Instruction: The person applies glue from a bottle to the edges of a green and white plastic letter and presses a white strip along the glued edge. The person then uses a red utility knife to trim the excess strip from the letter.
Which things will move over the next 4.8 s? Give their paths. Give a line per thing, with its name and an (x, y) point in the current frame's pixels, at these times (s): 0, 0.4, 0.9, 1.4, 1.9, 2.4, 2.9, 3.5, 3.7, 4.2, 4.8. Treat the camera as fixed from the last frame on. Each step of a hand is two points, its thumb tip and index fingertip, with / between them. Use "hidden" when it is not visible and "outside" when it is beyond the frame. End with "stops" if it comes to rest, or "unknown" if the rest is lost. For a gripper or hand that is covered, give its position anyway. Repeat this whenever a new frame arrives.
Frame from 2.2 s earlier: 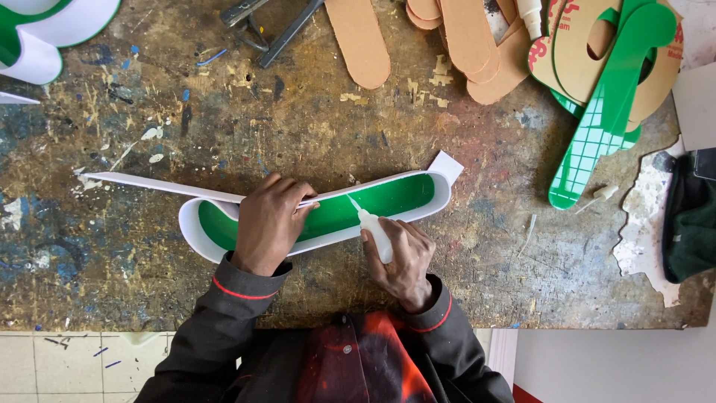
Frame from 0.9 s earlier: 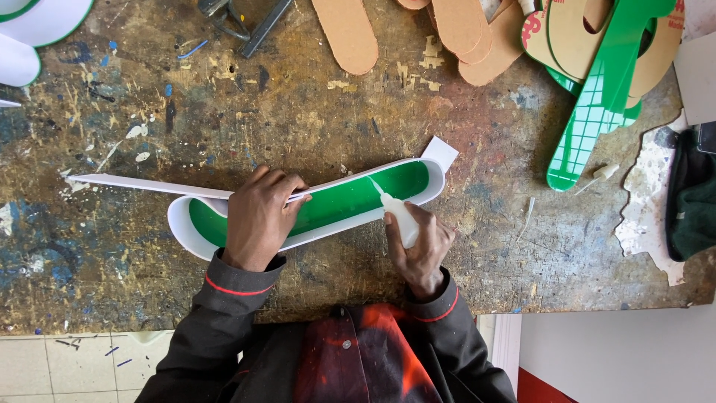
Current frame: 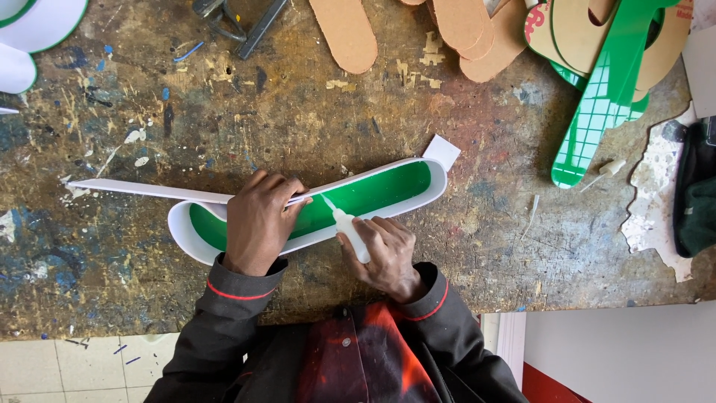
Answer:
green plastic letter with white edging strip: (311, 214) (310, 214) (311, 213) (309, 213) (307, 213) (309, 212) (305, 208) (298, 199) (297, 197) (299, 200) (300, 203)
small white glue bottle: (352, 235) (354, 234) (368, 230) (421, 220) (499, 172) (505, 174) stops
left hand: (311, 199)/(301, 197) (311, 200)/(302, 198) (310, 200)/(302, 198) (307, 201)/(300, 198) (306, 200)/(301, 196) (308, 200)/(306, 194) (295, 190)/(302, 189) (290, 184)/(294, 177) (288, 182)/(295, 176) (292, 184)/(297, 183) (289, 188)/(295, 187)
right hand: (340, 237)/(350, 222) (345, 235)/(354, 221) (357, 231)/(368, 217) (411, 220)/(425, 211) (484, 173)/(528, 157) (482, 205)/(522, 186) (358, 181)/(359, 164) (350, 159)/(337, 161) (344, 157)/(337, 160) (349, 160)/(337, 163) (348, 162)/(336, 165)

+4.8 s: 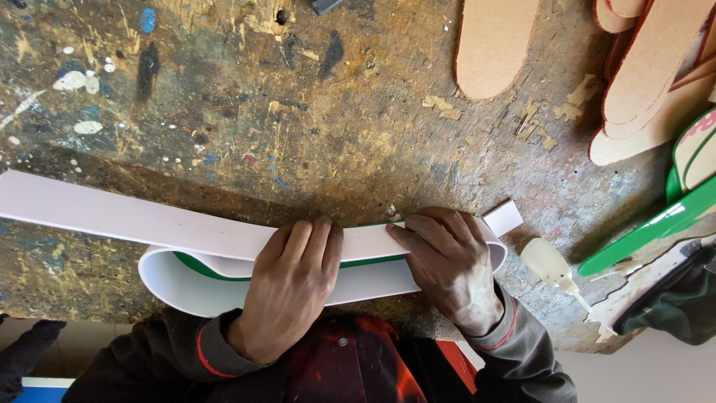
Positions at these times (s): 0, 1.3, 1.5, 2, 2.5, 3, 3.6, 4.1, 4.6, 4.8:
green plastic letter with white edging strip: (330, 266) (333, 267) (334, 267) (331, 276) (331, 268) (330, 245) (336, 252) (336, 255) (332, 246) (330, 256)
left hand: (318, 235)/(327, 235) (321, 235)/(330, 233) (319, 236)/(327, 244) (323, 246)/(327, 244) (323, 242)/(326, 236) (325, 217)/(324, 213) (323, 226)/(326, 218) (313, 233)/(330, 228) (313, 218)/(316, 222) (310, 221)/(316, 225)
right hand: (406, 227)/(390, 229) (420, 223)/(416, 228) (418, 227)/(416, 227) (414, 235)/(419, 239) (413, 251)/(420, 250) (413, 244)/(421, 243) (411, 255)/(417, 243) (406, 250)/(410, 238) (390, 253)/(400, 239) (367, 266)/(381, 248)

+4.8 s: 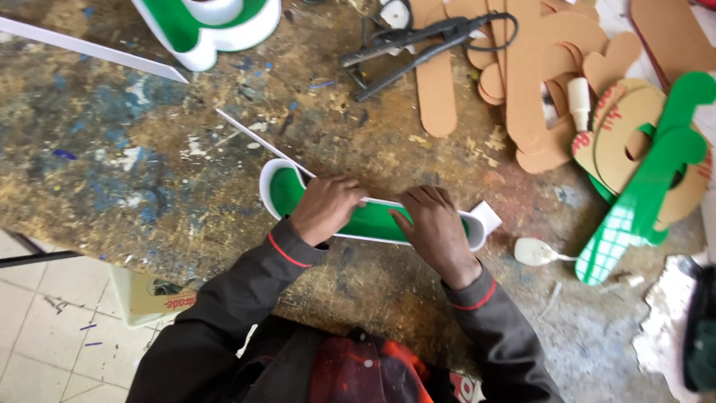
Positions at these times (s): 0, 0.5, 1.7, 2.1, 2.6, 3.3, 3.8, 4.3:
green plastic letter with white edging strip: (366, 219) (364, 220) (333, 208) (354, 200) (342, 205) (339, 181) (323, 180) (306, 179)
left hand: (354, 200)/(357, 202) (355, 205)/(356, 201) (329, 186)/(328, 182) (341, 183)/(342, 180) (340, 186)/(331, 189) (330, 161)/(327, 161) (297, 150)/(292, 154) (333, 169)/(321, 177)
right hand: (390, 216)/(398, 203) (383, 216)/(388, 204) (282, 193)/(294, 171) (198, 228)/(195, 213) (262, 245)/(245, 227) (25, 42)/(28, 31) outside outside

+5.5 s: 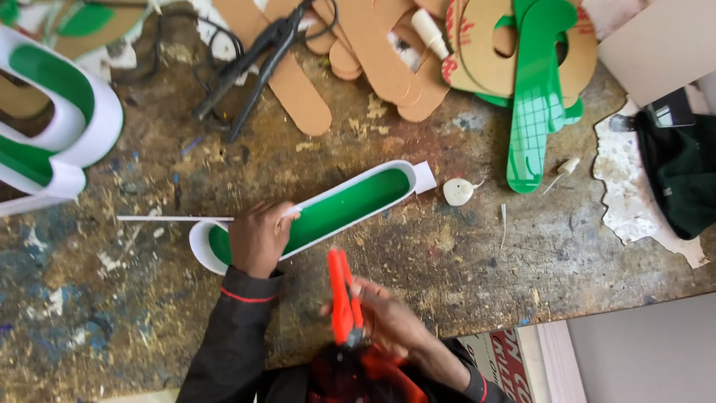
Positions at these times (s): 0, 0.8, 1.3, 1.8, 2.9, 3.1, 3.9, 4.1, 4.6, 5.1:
red utility knife: (343, 297) (356, 265) (362, 252) (354, 236) (331, 228) (321, 229) (317, 234) stops
left hand: (286, 216)/(294, 216) (295, 212)/(292, 209) (294, 211)/(292, 208) (291, 217)/(293, 209) (293, 216)/(292, 209) (293, 216)/(291, 206) (294, 213)/(288, 210) (294, 209)/(287, 212) (295, 210)/(286, 214) (293, 208)/(278, 213)
right hand: (354, 290)/(337, 289) (368, 276)/(353, 269) (370, 253)/(365, 261) (361, 267)/(375, 215) (341, 234)/(347, 205) (329, 234)/(330, 217) (319, 241)/(320, 229) stops

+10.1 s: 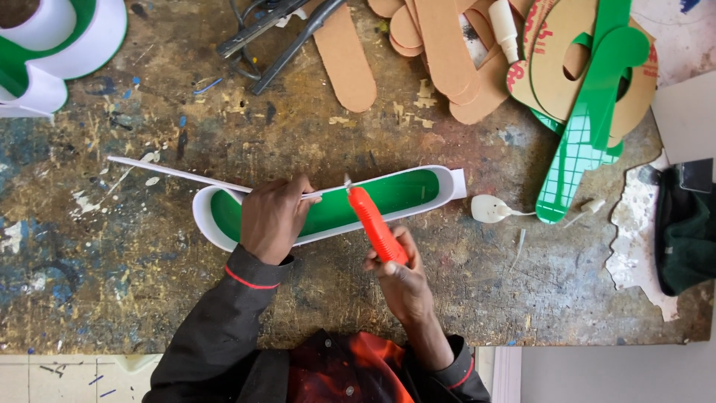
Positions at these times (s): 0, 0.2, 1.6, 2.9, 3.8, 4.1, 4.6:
green plastic letter with white edging strip: (322, 209) (320, 213) (309, 240) stops
red utility knife: (375, 226) (380, 227) (344, 229) (359, 177) stops
left hand: (311, 198)/(306, 195) (311, 204)/(306, 197) (319, 226)/(314, 216) (316, 225)/(310, 215) (317, 228)/(305, 218) stops
right hand: (386, 266)/(390, 239) (381, 271)/(376, 234) (352, 235)/(336, 227) (346, 216)/(331, 210) (350, 214)/(333, 207) stops

